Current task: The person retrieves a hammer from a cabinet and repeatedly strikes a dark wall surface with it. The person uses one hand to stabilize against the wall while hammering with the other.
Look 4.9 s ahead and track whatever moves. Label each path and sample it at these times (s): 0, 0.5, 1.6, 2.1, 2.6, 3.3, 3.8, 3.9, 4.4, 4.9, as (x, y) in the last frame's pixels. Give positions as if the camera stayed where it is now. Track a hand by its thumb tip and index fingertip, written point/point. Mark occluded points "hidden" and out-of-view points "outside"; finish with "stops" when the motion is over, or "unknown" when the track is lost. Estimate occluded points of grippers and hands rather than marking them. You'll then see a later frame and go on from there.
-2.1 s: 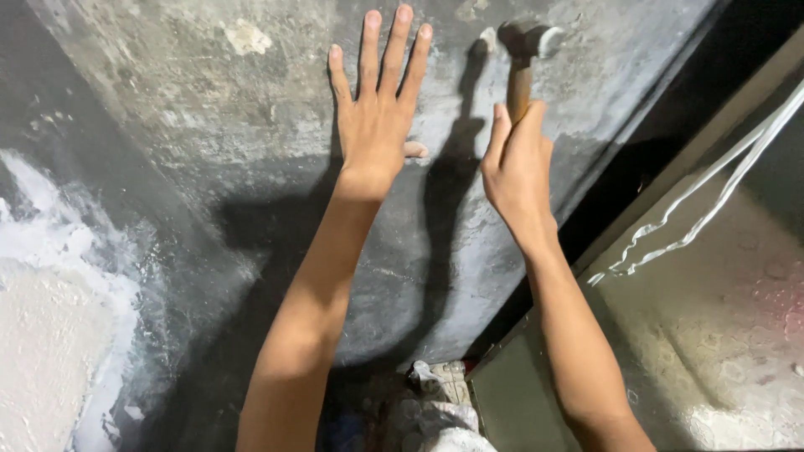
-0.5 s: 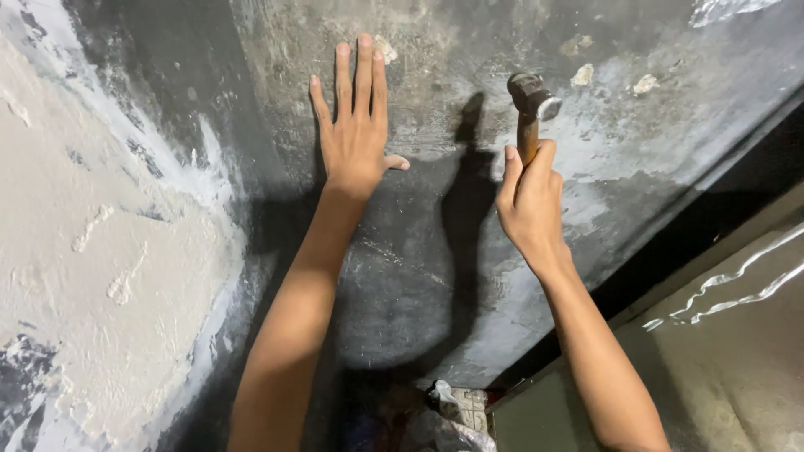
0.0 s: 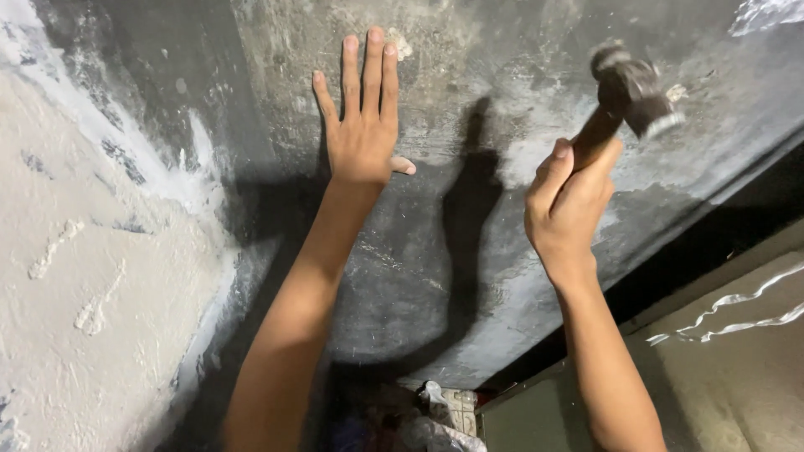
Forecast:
wooden-handled hammer: (608, 118) (528, 123) (525, 106) (596, 106) (521, 118) (525, 118) (573, 100) (633, 114) (523, 123) (564, 115)
right hand: (563, 145)/(572, 150) (518, 151)/(538, 155) (514, 148)/(535, 155) (564, 147)/(580, 140) (512, 151)/(534, 150) (510, 148)/(538, 143) (552, 153)/(572, 158) (581, 141)/(596, 148) (511, 153)/(533, 156) (542, 156)/(560, 160)

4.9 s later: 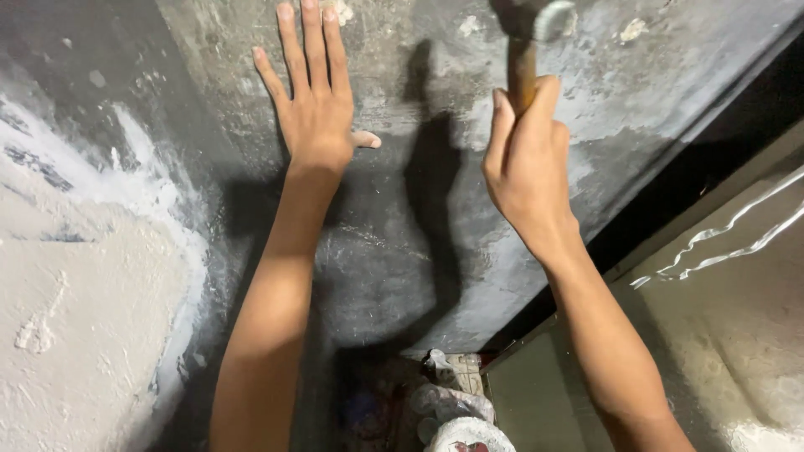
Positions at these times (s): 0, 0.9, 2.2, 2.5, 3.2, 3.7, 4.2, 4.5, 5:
wooden-handled hammer: (523, 58) (491, 60) (576, 43) (566, 30) (552, 28) (503, 46) (515, 38) (496, 48) (578, 26)
left hand: (379, 139)/(322, 15) (379, 134)/(324, 6) (376, 137)/(324, 7) (379, 133)/(328, 3) (379, 133)/(324, 3) (378, 129)/outside (380, 126)/outside (379, 128)/outside (378, 131)/(324, 0)
right hand: (502, 106)/(523, 109) (481, 96)/(505, 94) (540, 76)/(553, 79) (539, 82)/(557, 85) (529, 78)/(549, 85) (490, 84)/(509, 93) (505, 86)/(526, 94) (485, 87)/(512, 93) (542, 74)/(560, 87)

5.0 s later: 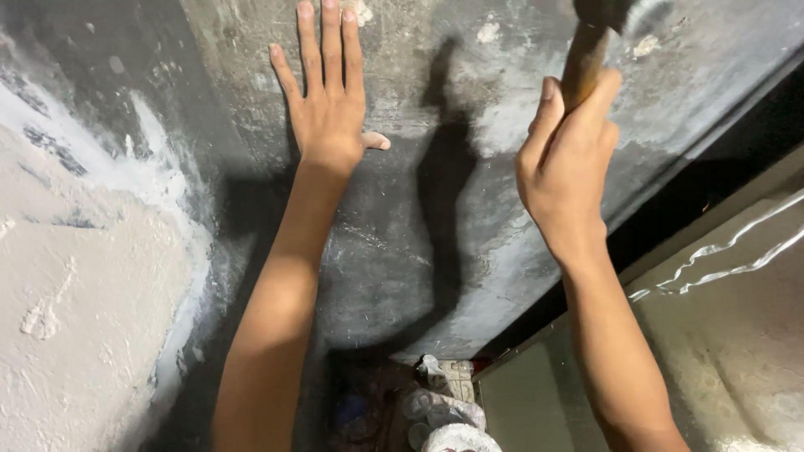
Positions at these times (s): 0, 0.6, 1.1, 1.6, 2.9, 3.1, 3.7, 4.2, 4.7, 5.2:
wooden-handled hammer: (588, 48) (526, 55) (571, 84) (494, 75) (566, 90) (510, 66) (517, 65) (509, 67) (484, 136) (453, 90)
right hand: (552, 92)/(569, 104) (512, 97)/(534, 104) (534, 109)/(555, 89) (485, 117)/(509, 107) (527, 112)/(547, 98) (495, 110)/(510, 112) (494, 94)/(512, 98) (494, 105)/(510, 108) (472, 161)/(489, 165) (440, 119)/(449, 124)

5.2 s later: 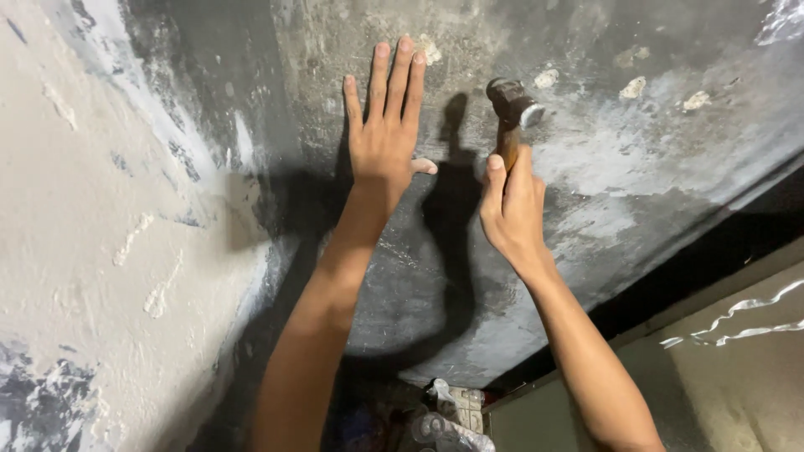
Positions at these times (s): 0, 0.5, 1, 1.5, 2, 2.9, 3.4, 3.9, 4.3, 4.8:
wooden-handled hammer: (509, 132) (499, 114) (511, 103) (556, 128) (483, 109) (561, 124) (488, 105) (564, 82) (555, 98) (488, 104)
left hand: (436, 169)/(414, 55) (437, 175)/(420, 60) (438, 166)/(418, 55) (400, 141)/(416, 53) (439, 168)/(418, 63) stops
right hand: (494, 156)/(501, 162) (484, 136)/(502, 142) (498, 145)/(517, 147) (521, 141)/(527, 138) (479, 143)/(503, 142) (523, 137)/(536, 133) (483, 125)/(505, 131) (531, 116)/(545, 122) (519, 133)/(533, 135) (493, 127)/(514, 129)

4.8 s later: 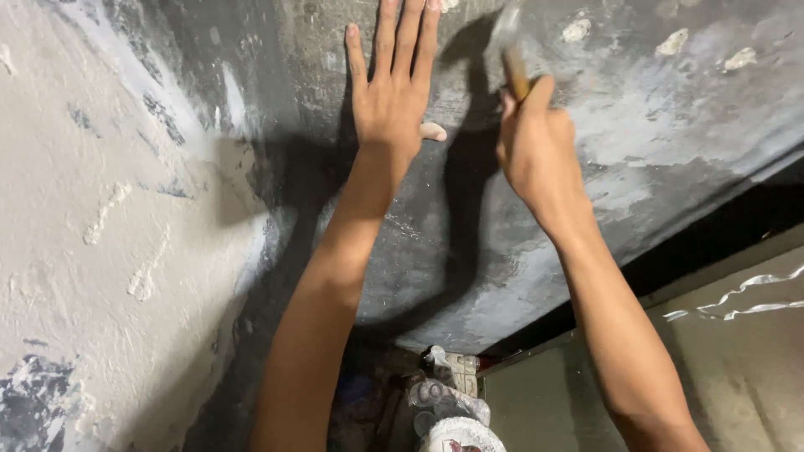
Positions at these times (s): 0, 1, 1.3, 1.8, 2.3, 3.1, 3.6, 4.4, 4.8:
wooden-handled hammer: (513, 58) (573, 78) (624, 50) (501, 72) (559, 41) (612, 64) (516, 63) (547, 47) (589, 44)
right hand: (517, 85)/(539, 88) (529, 93)/(545, 93) (567, 96)/(585, 98) (500, 100)/(522, 109) (536, 96)/(552, 102) (557, 92)/(570, 97) (517, 94)/(537, 99) (532, 91)/(546, 99) (558, 92)/(568, 103)

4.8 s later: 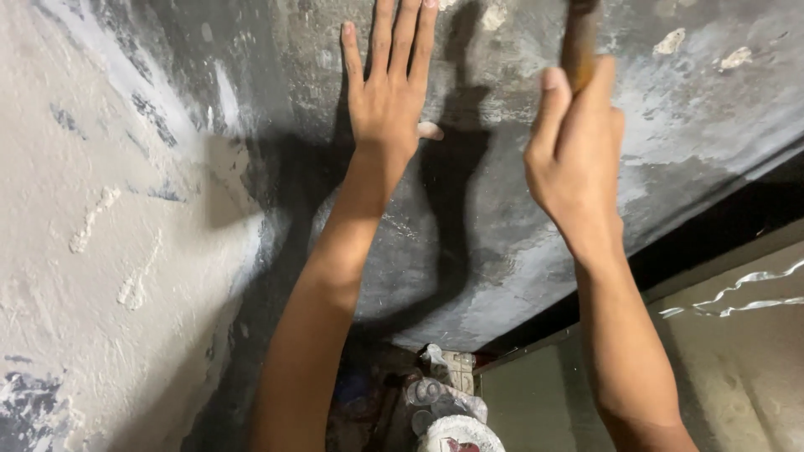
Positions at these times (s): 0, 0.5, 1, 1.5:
wooden-handled hammer: (580, 33) (627, 76) (581, 105) (789, 209)
left hand: (442, 131)/(422, 3) (445, 125)/outside (440, 132)/(424, 0) (673, 160)/(677, 91)
right hand: (550, 82)/(559, 93) (550, 87)/(559, 81) (558, 141)/(571, 156) (753, 238)/(748, 252)

